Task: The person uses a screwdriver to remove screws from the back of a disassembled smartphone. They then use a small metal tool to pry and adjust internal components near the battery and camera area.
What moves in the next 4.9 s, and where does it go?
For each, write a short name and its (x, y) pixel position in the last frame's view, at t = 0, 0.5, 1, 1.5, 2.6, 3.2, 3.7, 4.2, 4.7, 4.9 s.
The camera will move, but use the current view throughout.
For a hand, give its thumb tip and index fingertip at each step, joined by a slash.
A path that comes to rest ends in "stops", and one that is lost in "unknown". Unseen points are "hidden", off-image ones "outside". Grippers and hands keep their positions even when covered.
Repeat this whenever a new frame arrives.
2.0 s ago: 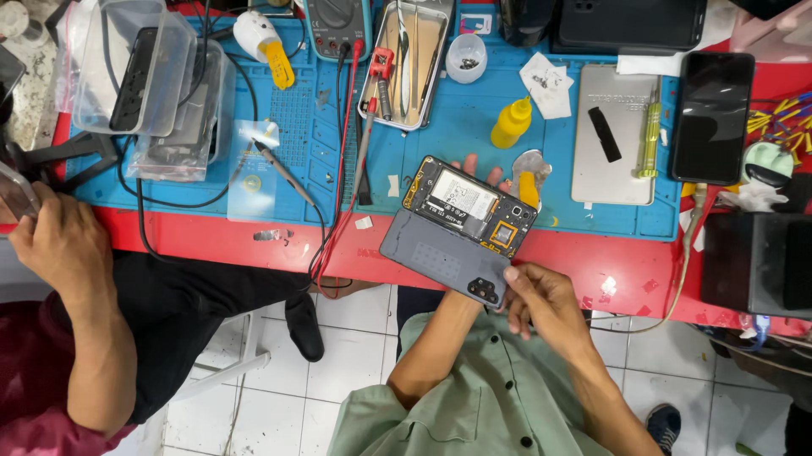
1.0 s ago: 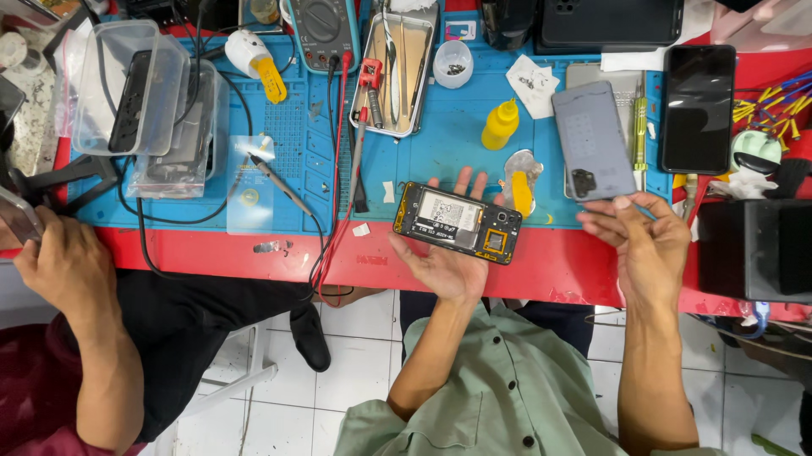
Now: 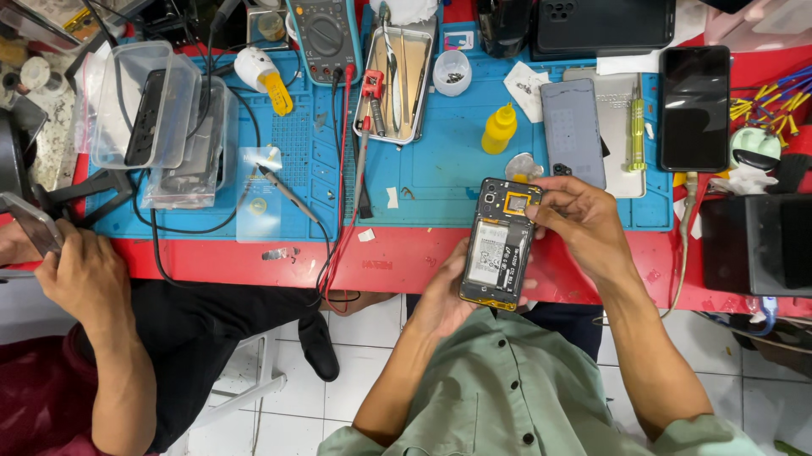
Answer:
yellow-green screwdriver: (636, 132) (636, 132) (633, 140) (581, 168) stops
yellow squeeze bottle: (499, 129) (499, 129) (499, 129) (499, 129) (487, 75) (492, 74) (485, 76) stops
small red-handled pin tool: (373, 85) (373, 85) (373, 85) (373, 85) (373, 85) (373, 85) (373, 85) (360, 78) (385, 38) (497, 88)
left hand: (456, 260)/(492, 243) (511, 241)/(525, 226) (506, 242)/(526, 228) (505, 240)/(528, 227) (497, 236)/(521, 223) (497, 235)/(520, 221) (498, 234)/(521, 223) (493, 231)/(517, 219) (481, 228)/(514, 222) (477, 232)/(504, 224)
right hand: (527, 212)/(532, 186) (620, 134)/(643, 119) (627, 156)/(639, 132) (607, 112)/(632, 103) (479, 82)/(490, 56) (488, 89)/(495, 52) (394, 76)/(365, 60) (362, 97)/(356, 63) (383, 51)/(399, 37) (479, 103)/(484, 84)

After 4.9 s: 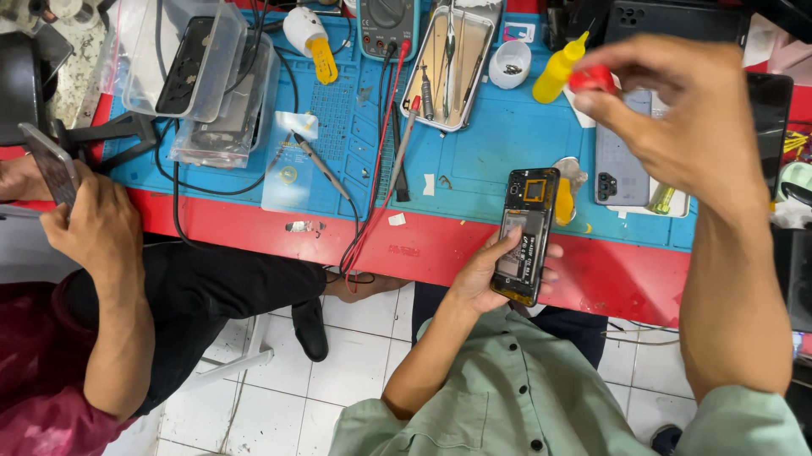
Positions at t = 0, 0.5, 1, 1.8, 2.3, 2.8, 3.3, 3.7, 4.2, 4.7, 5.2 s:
opened smartphone with exposed battery: (525, 236) (525, 243) (527, 244) (531, 245) (539, 246) (540, 244) (527, 236) (523, 233) (523, 232) (538, 240) (532, 244)
small red-handled pin tool: (591, 81) (603, 222) (581, 226) (582, 226) (595, 230) (602, 231) (507, 94) (452, 63) (475, 65) stops
left hand: (517, 230)/(544, 226) (518, 238)/(542, 235) (521, 240)/(547, 238) (525, 241)/(548, 239) (541, 249)/(562, 240) (546, 252)/(555, 239) (535, 236)/(544, 228) (531, 234)/(539, 225) (530, 232)/(539, 223) (546, 240)/(546, 237) (541, 243)/(543, 242)
right hand: (568, 94)/(578, 75) (594, 218)/(608, 214) (581, 220)/(585, 219) (587, 221)/(589, 220) (591, 230)/(601, 218) (588, 238)/(606, 219) (501, 101)/(502, 82) (461, 68)/(463, 55) (563, 123)/(565, 118) (576, 204)/(572, 204) (577, 209)/(574, 208)

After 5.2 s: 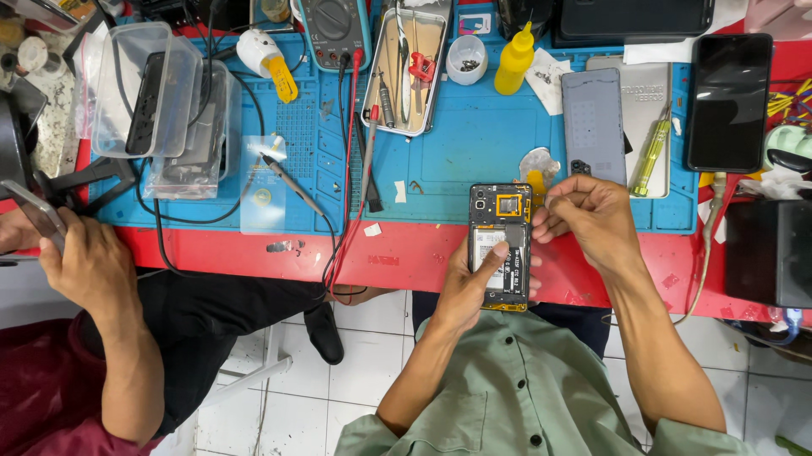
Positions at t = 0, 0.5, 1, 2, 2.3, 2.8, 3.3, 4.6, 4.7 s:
opened smartphone with exposed battery: (500, 246) (509, 247) (534, 236) (505, 228) (505, 229) (509, 229) (487, 229) (430, 213) (437, 199)
gray-blue phone back cover: (594, 127) (594, 127) (594, 127) (594, 127) (594, 127) (594, 127) (594, 127) (525, 173) (519, 176)
yellow-green screwdriver: (652, 155) (652, 155) (652, 155) (652, 155) (652, 155) (673, 134) (685, 163) (547, 247) (537, 255)
small black SIM tray: hidden (549, 202) (575, 190) (629, 138) (620, 140) (617, 142) (617, 142) (534, 196) (526, 201)
silver rectangular metal plate: (638, 123) (638, 123) (638, 123) (638, 123) (638, 123) (638, 123) (638, 123) (567, 191) (559, 194)
left hand: (507, 244)/(512, 241) (515, 246)/(519, 244) (543, 231)/(546, 233) (511, 227)/(520, 214) (511, 227)/(520, 215) (504, 223)/(522, 216) (462, 218)/(512, 219) (433, 206)/(449, 201) (438, 195)/(452, 192)
right hand: (547, 203)/(543, 202) (560, 204)/(554, 195) (591, 194)/(579, 182) (646, 147)/(647, 143) (614, 158)/(629, 146) (660, 150)/(673, 147) (662, 172)/(694, 171) (545, 257)/(555, 257) (533, 263)/(544, 263)

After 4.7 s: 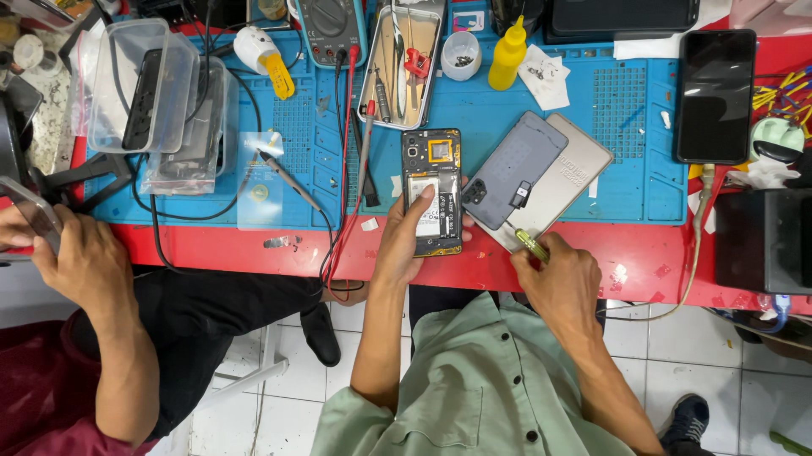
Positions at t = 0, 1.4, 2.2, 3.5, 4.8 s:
opened smartphone with exposed battery: (433, 191) (456, 228) (443, 175) (488, 222) (472, 219)
gray-blue phone back cover: (514, 170) (531, 186) (546, 186) (558, 186) (558, 186)
yellow-green screwdriver: (532, 244) (573, 154) (611, 230) (562, 231) (604, 221)
small black SIM tray: (520, 195) (542, 204) (528, 210) (536, 211) (536, 211)
silver rectangular metal plate: (553, 185) (524, 205) (535, 192) (537, 181) (537, 181)
left hand: (434, 187)/(448, 185) (455, 225)/(475, 213) (445, 169)/(461, 161) (468, 217)/(503, 205) (448, 211)/(503, 212)
right hand: (528, 256)/(539, 256) (563, 166)/(550, 129) (576, 233)/(617, 190) (542, 227)/(551, 243) (555, 225)/(579, 214)

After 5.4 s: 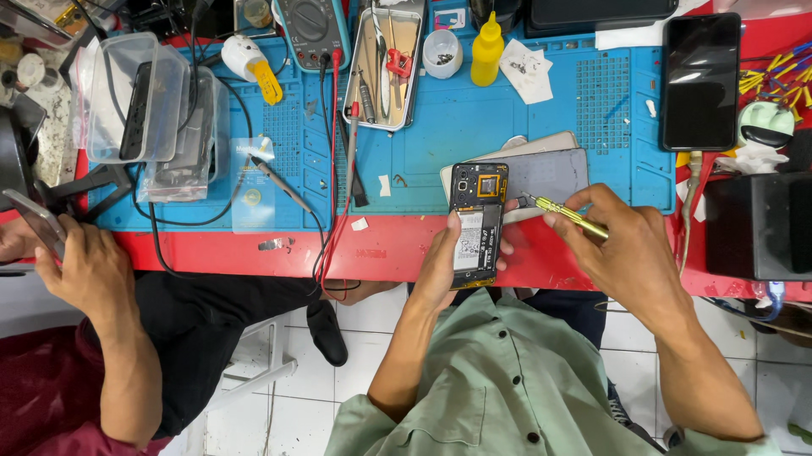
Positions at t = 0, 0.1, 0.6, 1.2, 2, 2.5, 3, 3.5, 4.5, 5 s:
opened smartphone with exposed battery: (477, 225) (477, 227) (476, 233) (468, 242) (465, 242) (471, 238) (472, 239) (475, 240) (470, 234) (468, 235)
yellow-green screwdriver: (568, 215) (564, 206) (555, 202) (544, 211) (556, 212) (545, 215) (546, 214) (548, 213) (545, 208) (538, 222)
left hand: (454, 213)/(510, 209) (453, 218)/(508, 211) (449, 223)/(505, 219) (452, 237)/(492, 251) (448, 234)/(487, 226) (450, 224)/(497, 236) (454, 227)/(502, 247) (457, 230)/(500, 255) (453, 229)/(495, 224) (444, 223)/(492, 239)
right hand: (549, 219)/(573, 213) (546, 210)/(568, 205) (539, 205)/(560, 206) (527, 228)/(555, 199) (539, 211)/(564, 208) (534, 210)/(535, 216) (533, 208)/(533, 215) (542, 203)/(549, 232) (525, 217)/(557, 200) (533, 227)/(525, 219)

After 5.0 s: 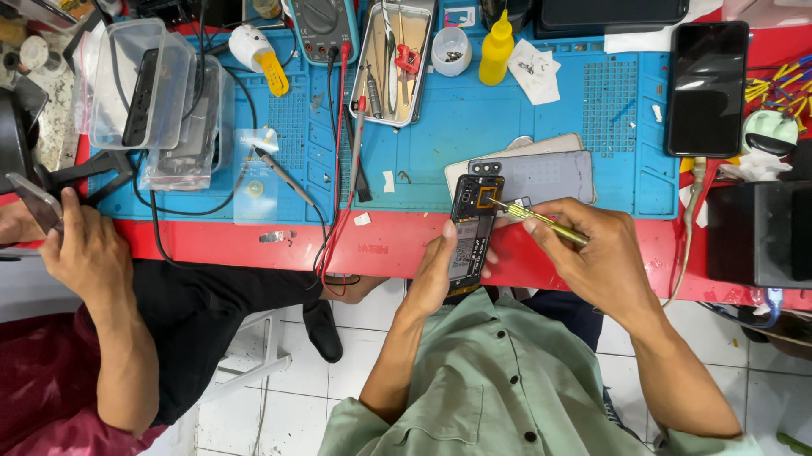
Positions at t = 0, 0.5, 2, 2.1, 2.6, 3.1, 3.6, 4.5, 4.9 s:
opened smartphone with exposed battery: (472, 233) (473, 233) (495, 239) stops
yellow-green screwdriver: (543, 222) (532, 218) (548, 210) (545, 208) (557, 206) stops
left hand: (449, 219)/(496, 238) (443, 221)/(494, 234) (473, 225)/(524, 232) (470, 224)/(523, 229) (469, 221)/(525, 228) (469, 226)/(524, 231) (478, 228)/(527, 236) (474, 224)/(523, 232) (471, 224)/(524, 231)
right hand: (537, 226)/(530, 218) (520, 215)/(516, 209) (530, 228)/(551, 176) (536, 209)/(574, 215) (546, 216)/(564, 190) (537, 209)/(558, 198) (552, 215)/(570, 196) (533, 217)/(558, 164) (541, 210)/(560, 195)

